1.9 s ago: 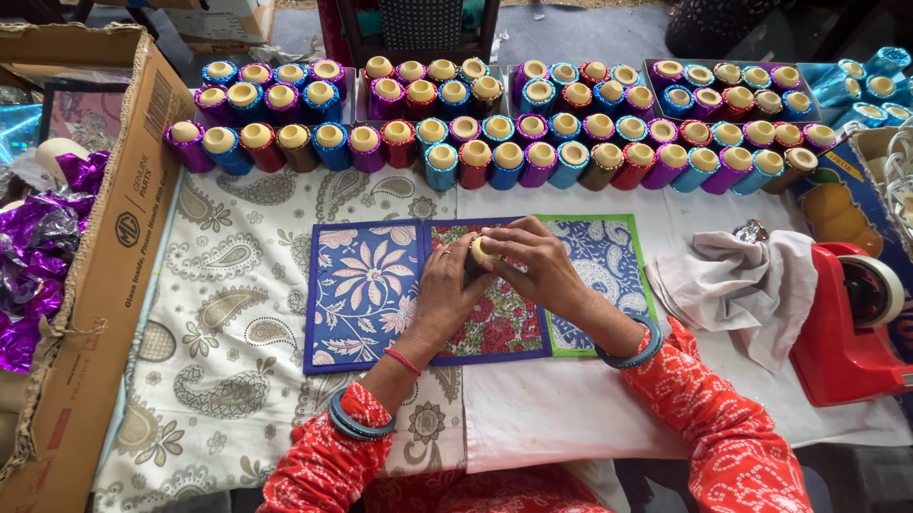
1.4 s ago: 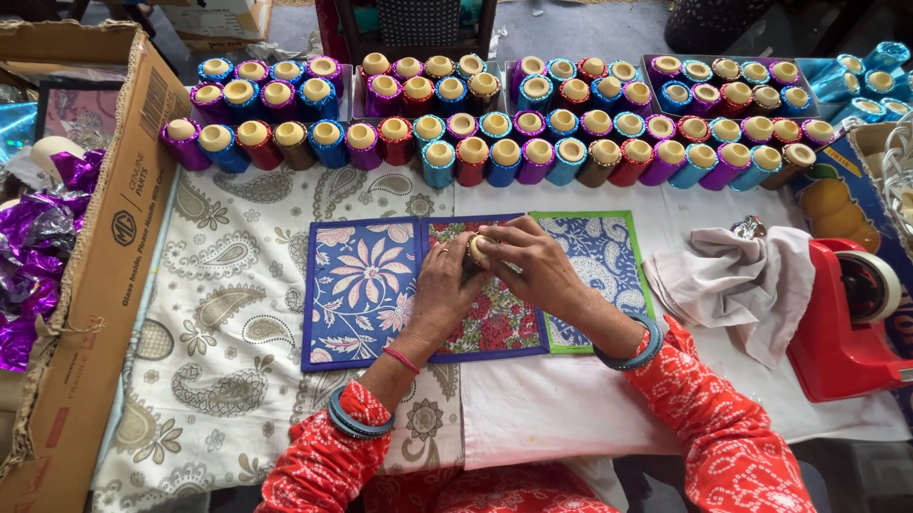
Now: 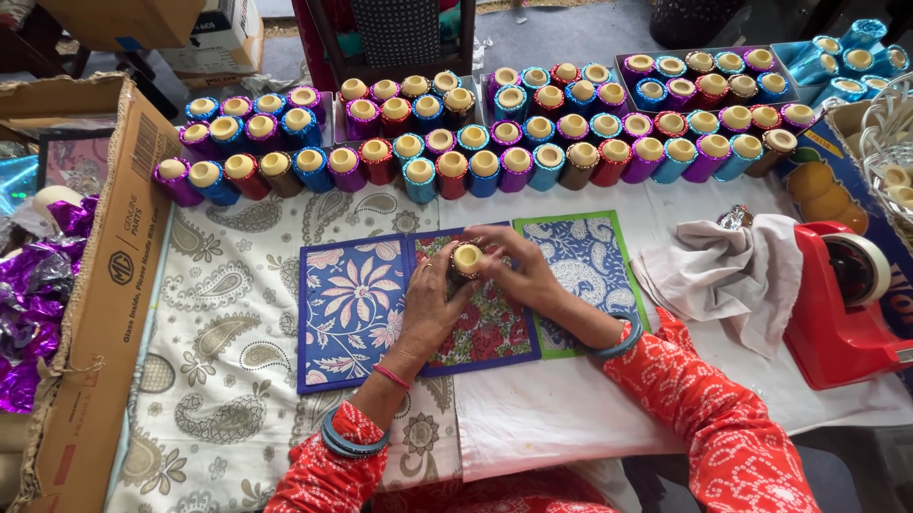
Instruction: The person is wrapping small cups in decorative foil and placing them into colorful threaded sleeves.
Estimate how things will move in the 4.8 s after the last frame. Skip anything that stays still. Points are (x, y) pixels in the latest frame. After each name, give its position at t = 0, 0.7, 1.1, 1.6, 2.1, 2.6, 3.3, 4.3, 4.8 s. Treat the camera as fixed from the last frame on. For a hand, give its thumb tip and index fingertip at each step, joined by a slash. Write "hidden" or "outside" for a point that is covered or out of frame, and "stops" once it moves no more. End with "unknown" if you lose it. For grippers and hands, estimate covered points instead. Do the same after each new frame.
brown foil-wrapped cup: (465, 262) (460, 258) (454, 264) (448, 265) (389, 218) (381, 186) (384, 184) (386, 182) (391, 175)
left hand: (478, 286)/(456, 242) (455, 274)/(437, 232) (468, 280)/(445, 238) (470, 285)/(435, 240) (416, 235)/(383, 212) (403, 196)/(373, 174) (405, 196)/(370, 185) (361, 203)/(351, 172) (447, 195)/(423, 148)
right hand: (483, 261)/(473, 232) (477, 286)/(476, 247) (474, 287)/(465, 236) (474, 286)/(459, 249) (486, 257)/(486, 214) (486, 261)/(482, 220) (483, 263)/(480, 230) stops

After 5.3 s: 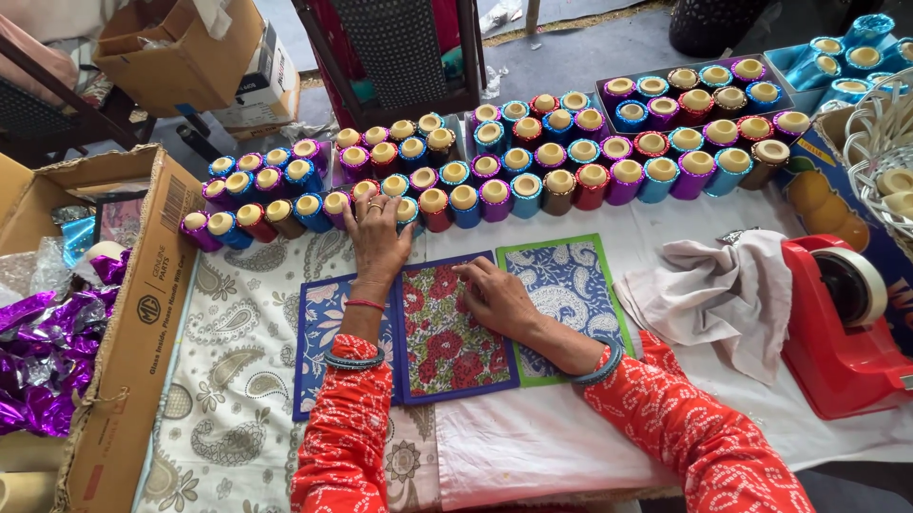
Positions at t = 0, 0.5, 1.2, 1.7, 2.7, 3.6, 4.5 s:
bare cream cup: hidden hidden hidden hidden hidden outside (453, 325)
left hand: (415, 226)/(400, 199) (389, 226)/(354, 198) (377, 239)/(358, 230) (408, 296)/(400, 283) (418, 315)/(415, 295) (404, 316)/(400, 297) (423, 304)/(468, 309)
right hand: (465, 295)/(455, 267) (462, 295)/(455, 269) (458, 298)/(453, 272) (459, 311)/(457, 297) outside outside (448, 357)/(445, 302)

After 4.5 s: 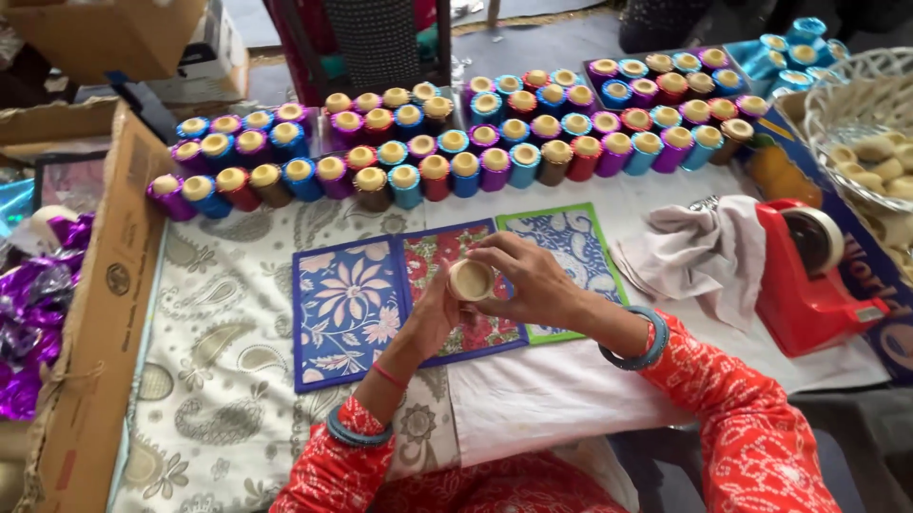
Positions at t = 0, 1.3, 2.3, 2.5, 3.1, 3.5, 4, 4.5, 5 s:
bare cream cup: (471, 281) (455, 291) (474, 271) (466, 282) (452, 262) (453, 268) (439, 265) (459, 265) (465, 265)
white wiping cloth: (696, 256) (476, 280) (502, 299) (490, 259) (477, 282) (471, 289) (482, 290) (487, 283) (494, 294)
left hand: (437, 263)/(478, 269) (431, 268)/(461, 286) (481, 284)/(459, 244) (451, 265)/(466, 280) (471, 283)/(452, 241) (441, 273)/(447, 257) (419, 252)/(437, 254) (450, 266)/(452, 240) (457, 272)/(450, 237)
right hand: (471, 308)/(469, 254) (482, 292)/(451, 269) (489, 279)/(475, 258) (485, 282)/(473, 257) (479, 268)/(473, 240) (476, 294)/(474, 270) (477, 296)/(465, 268) (486, 273)/(471, 241) (484, 272)/(471, 242)

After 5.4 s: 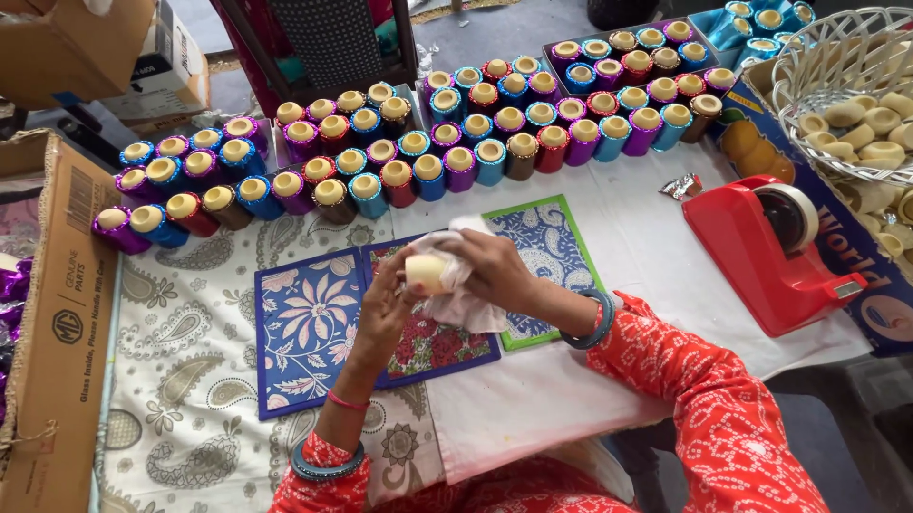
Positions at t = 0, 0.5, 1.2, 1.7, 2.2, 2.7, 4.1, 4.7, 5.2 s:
white wiping cloth: (459, 285) (465, 293) (459, 294) (459, 294) (463, 276) (457, 298) (470, 285) (468, 305) (464, 303)
left hand: (413, 277)/(419, 248) (434, 296)/(423, 255) (425, 294)/(417, 255) (427, 304)/(416, 260) (433, 299)/(419, 258) (432, 296)/(419, 259) (424, 278)/(415, 271) (438, 287)/(432, 282) (434, 288)/(431, 281)
right hand: (454, 276)/(435, 246) (459, 269)/(441, 243) (457, 274)/(438, 248) (457, 275)/(439, 248) (455, 281)/(436, 250) (451, 278)/(440, 254) (454, 250)/(454, 236) (449, 253)/(445, 244) (439, 266)/(438, 248)

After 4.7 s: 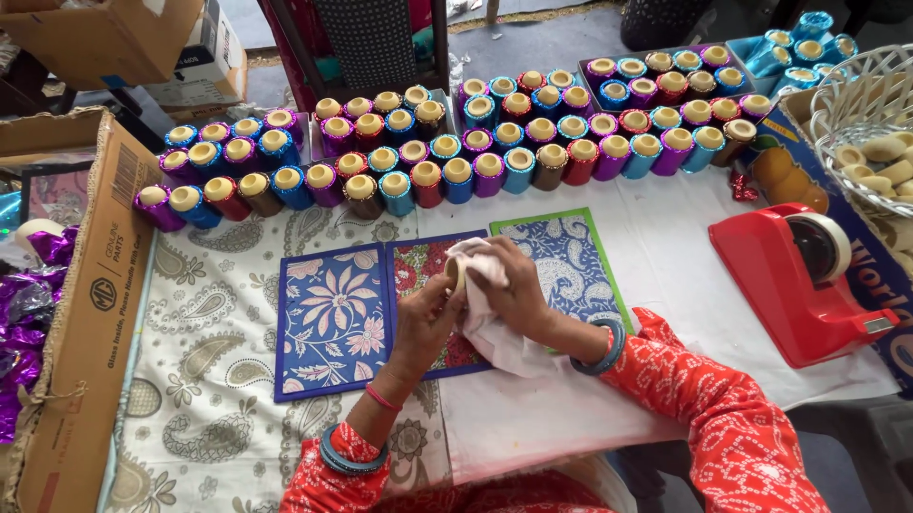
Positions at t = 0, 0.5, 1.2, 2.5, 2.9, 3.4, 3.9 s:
bare cream cup: (456, 275) (451, 276) (452, 263) (456, 282) (442, 279) (439, 286) (440, 291)
white wiping cloth: (492, 311) (489, 308) (495, 245) (488, 258) (478, 271) (466, 293) (462, 289)
left hand: (463, 290)/(458, 285) (459, 291)/(457, 284) (445, 281)/(452, 274) (431, 276)/(446, 251) (438, 275)/(437, 255) (411, 263)/(450, 288) (420, 272)/(450, 295)
right hand: (478, 258)/(474, 249) (467, 269)/(466, 252) (489, 243)/(499, 220) (474, 257)/(472, 242) (460, 281)/(461, 260) (455, 308)/(456, 287) (468, 306)/(447, 271)

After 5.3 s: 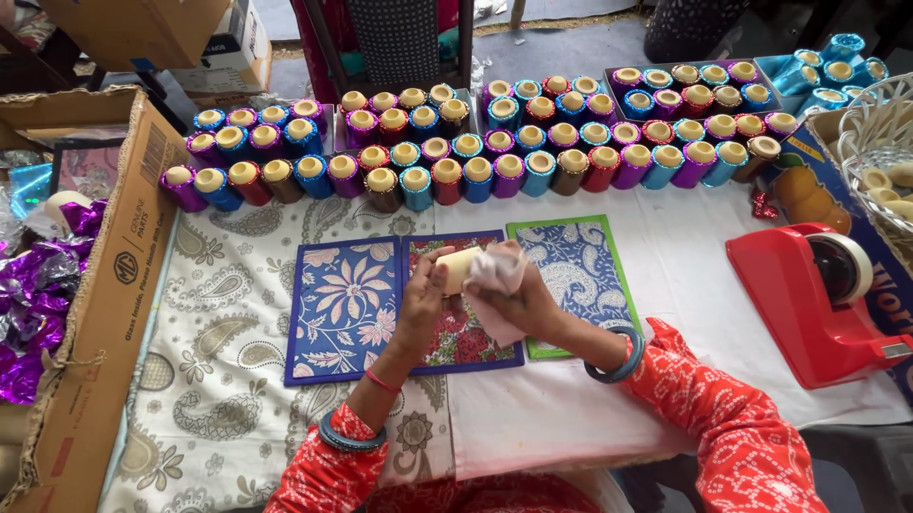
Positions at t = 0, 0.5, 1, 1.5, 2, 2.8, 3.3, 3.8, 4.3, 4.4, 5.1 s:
bare cream cup: (458, 269) (449, 267) (453, 284) (475, 277) (443, 257) (452, 264) (459, 270) (437, 270) (461, 287) (467, 282) (447, 271)
white wiping cloth: (498, 285) (487, 293) (476, 285) (514, 279) (476, 274) (491, 293) (500, 289) (489, 297) (494, 301) (500, 287) (489, 294)
left hand: (445, 269)/(453, 252) (427, 258)/(447, 253) (433, 260)/(458, 276) (485, 301)/(472, 265) (444, 265)/(447, 262) (445, 267)/(450, 257) (471, 286)/(442, 230) (405, 250)/(422, 243) (447, 265)/(463, 278) (463, 276)/(460, 268) (442, 267)/(446, 255)
right hand: (472, 289)/(477, 267) (476, 298)/(471, 269) (485, 296)/(462, 259) (490, 270)/(482, 254) (473, 282)/(468, 249) (484, 275)/(478, 247) (483, 267)/(478, 249) (479, 290)/(476, 264) (482, 287)/(473, 259) (485, 279)/(480, 252) (481, 301)/(474, 272)

